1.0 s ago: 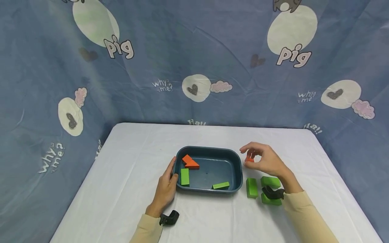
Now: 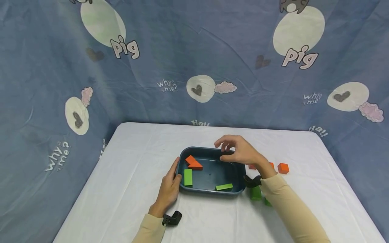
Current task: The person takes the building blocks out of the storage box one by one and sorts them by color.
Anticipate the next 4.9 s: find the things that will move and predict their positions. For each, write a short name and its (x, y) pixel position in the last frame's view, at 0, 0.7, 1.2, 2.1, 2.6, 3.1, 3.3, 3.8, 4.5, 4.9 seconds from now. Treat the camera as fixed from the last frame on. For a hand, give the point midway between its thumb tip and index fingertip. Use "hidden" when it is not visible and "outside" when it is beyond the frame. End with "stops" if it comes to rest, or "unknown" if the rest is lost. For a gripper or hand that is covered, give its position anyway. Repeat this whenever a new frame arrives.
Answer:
thick green rectangular block: (188, 178) (188, 178) (188, 178) (188, 178) (189, 178) (190, 177) (190, 176) (192, 171) (208, 162) (221, 159)
right hand: (212, 152) (191, 157) (181, 160) (182, 171) (184, 177) (184, 179) (184, 178) (185, 172) (201, 164) (214, 160)

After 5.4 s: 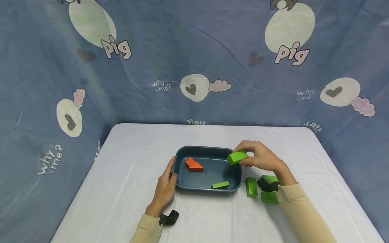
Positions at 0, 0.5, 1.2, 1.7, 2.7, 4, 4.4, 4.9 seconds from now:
thick green rectangular block: (237, 157) (261, 161) (292, 171) (299, 178) (297, 181) (294, 182) stops
right hand: (230, 158) (252, 162) (282, 171) (288, 177) (287, 179) (249, 156) (234, 156) (220, 163)

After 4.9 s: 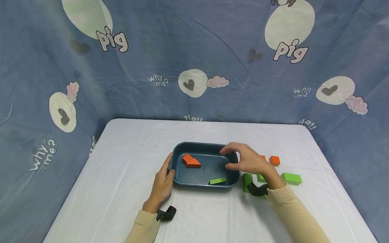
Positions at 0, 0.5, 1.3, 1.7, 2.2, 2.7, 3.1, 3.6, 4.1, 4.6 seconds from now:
thin green rectangular block: (218, 181) (218, 181) (217, 181) (217, 180) (216, 177) (229, 165) (242, 164) (261, 165) (279, 171) (294, 183)
right hand: (218, 160) (211, 169) (209, 180) (211, 181) (209, 177) (222, 166) (234, 165) (253, 167) (269, 172) (284, 184)

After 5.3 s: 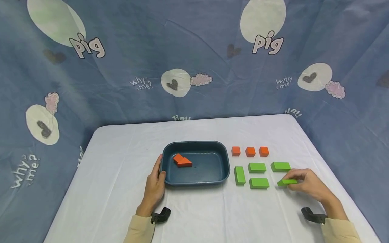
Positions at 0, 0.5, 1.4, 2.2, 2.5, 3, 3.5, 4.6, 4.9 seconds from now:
thin green rectangular block: (288, 182) (283, 184) (279, 186) stops
right hand: (278, 184) (274, 185) (274, 169) (250, 151) (238, 147) (216, 144) (198, 140) (177, 146) (175, 153)

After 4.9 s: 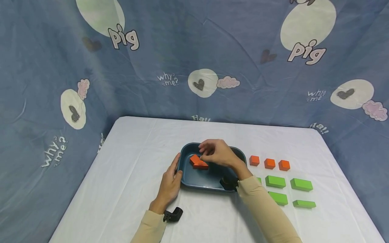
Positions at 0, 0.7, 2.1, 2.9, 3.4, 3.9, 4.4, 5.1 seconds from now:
orange triangular block: (201, 165) (200, 163) (202, 164) (214, 147) (238, 141) (264, 142) (282, 146) (301, 155)
right hand: (195, 154) (194, 163) (196, 164) (206, 147) (229, 141) (253, 143) (270, 147) (289, 155)

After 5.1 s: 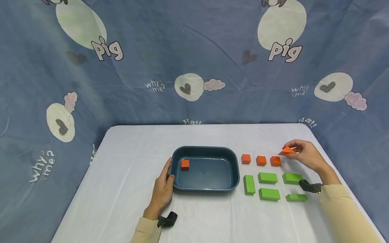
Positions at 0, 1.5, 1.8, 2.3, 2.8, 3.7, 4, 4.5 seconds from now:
orange triangular block: (287, 151) (294, 163) stops
right hand: (277, 151) (285, 165) (286, 160) (279, 149) (267, 142) (235, 138) (224, 140) (207, 142)

